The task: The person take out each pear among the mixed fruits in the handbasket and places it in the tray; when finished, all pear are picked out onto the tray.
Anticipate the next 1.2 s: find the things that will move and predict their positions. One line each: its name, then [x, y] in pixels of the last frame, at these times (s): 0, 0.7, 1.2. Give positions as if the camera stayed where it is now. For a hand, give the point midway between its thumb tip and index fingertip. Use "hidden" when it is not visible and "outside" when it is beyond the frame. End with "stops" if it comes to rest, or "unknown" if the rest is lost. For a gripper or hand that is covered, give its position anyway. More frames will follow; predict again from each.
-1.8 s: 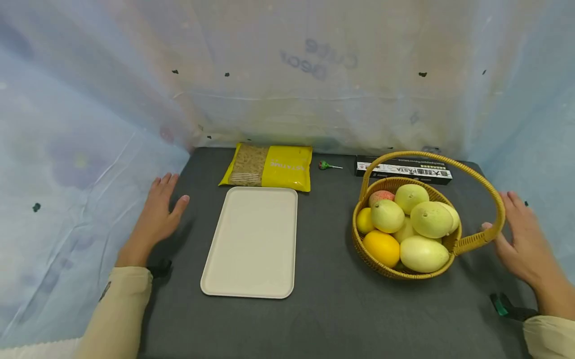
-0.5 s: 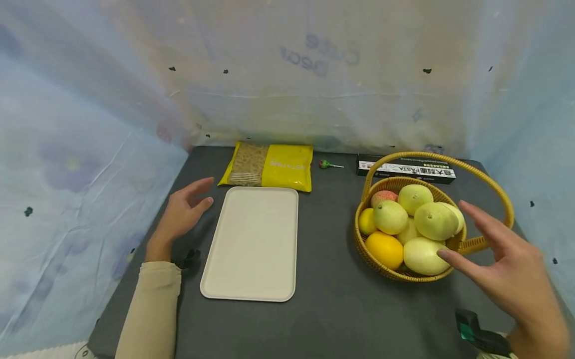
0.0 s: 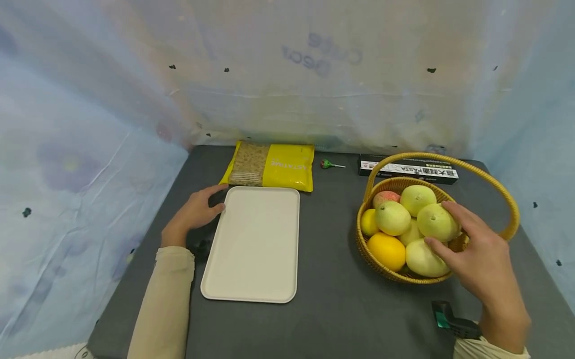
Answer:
pale green pear: [438, 222] [437, 223] [420, 198]
right hand: [433, 223] [433, 224] [418, 201]

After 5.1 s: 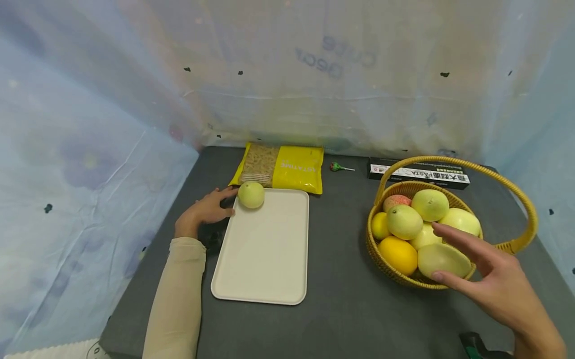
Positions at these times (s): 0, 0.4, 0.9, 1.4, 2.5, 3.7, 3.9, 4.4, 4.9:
pale green pear: [444, 261] [444, 261] [443, 261] [442, 257] [425, 221] [295, 177] [287, 178] [278, 193] [276, 196]
right hand: [430, 252] [437, 258] [439, 261] [436, 254] [425, 223] [290, 177] [282, 178] [272, 190] [274, 196]

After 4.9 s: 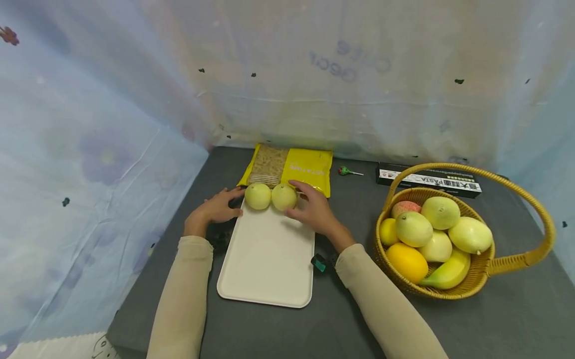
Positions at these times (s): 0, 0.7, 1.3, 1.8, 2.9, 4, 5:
pale green pear: [414, 229] [414, 229] [414, 229] [414, 229] [415, 229] [312, 212] [255, 221]
right hand: [282, 197] [353, 237] [442, 248] [418, 233] [410, 227] [308, 211] [248, 221]

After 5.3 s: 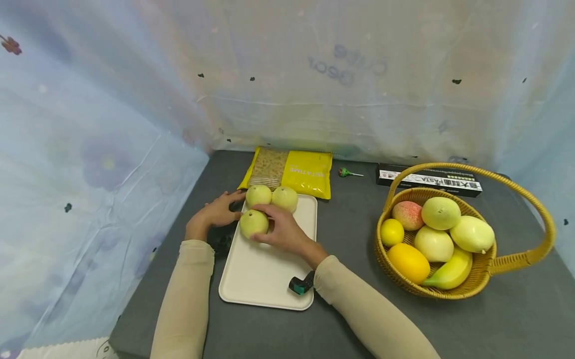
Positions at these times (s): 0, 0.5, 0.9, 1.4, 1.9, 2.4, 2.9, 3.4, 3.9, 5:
pale green pear: [441, 213] [441, 213] [441, 213] [441, 213] [441, 213] [440, 213] [437, 213] [410, 221] [348, 223] [282, 229]
right hand: [248, 224] [284, 229] [379, 225] [447, 221] [450, 209] [433, 211] [435, 211] [411, 220] [345, 222] [277, 228]

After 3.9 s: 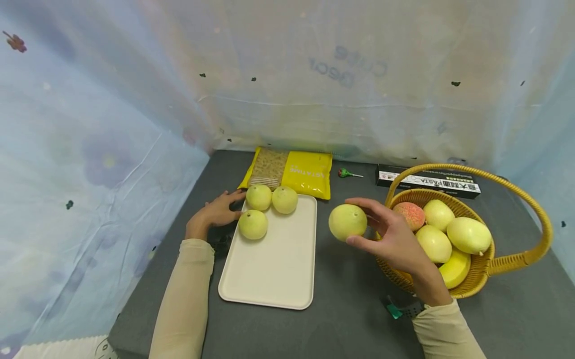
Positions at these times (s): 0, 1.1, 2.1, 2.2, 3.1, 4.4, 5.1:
pale green pear: [348, 222] [282, 228] stops
pale green pear: [469, 235] [469, 235] [469, 235] [469, 235] [466, 233] [416, 230] [367, 236]
right hand: [345, 222] [276, 227] [354, 241] [386, 239] [457, 233] [409, 227] [362, 235]

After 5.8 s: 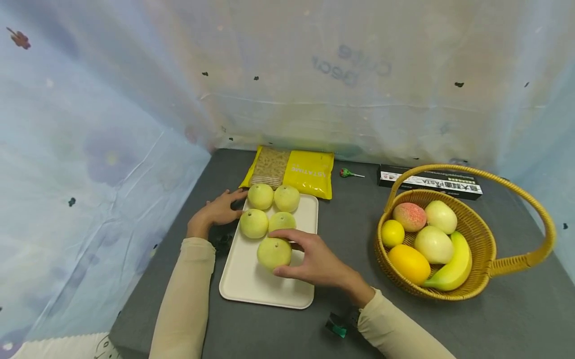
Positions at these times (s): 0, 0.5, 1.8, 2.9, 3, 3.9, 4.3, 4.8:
pale green pear: [274, 253] [250, 255] [248, 249] stops
pale green pear: [434, 245] [434, 245] [434, 245] [432, 246] [432, 246] [441, 237] [401, 235] [333, 250]
right hand: [267, 255] [241, 254] [369, 233] [431, 236] [429, 237] [439, 231] [398, 231] [327, 249]

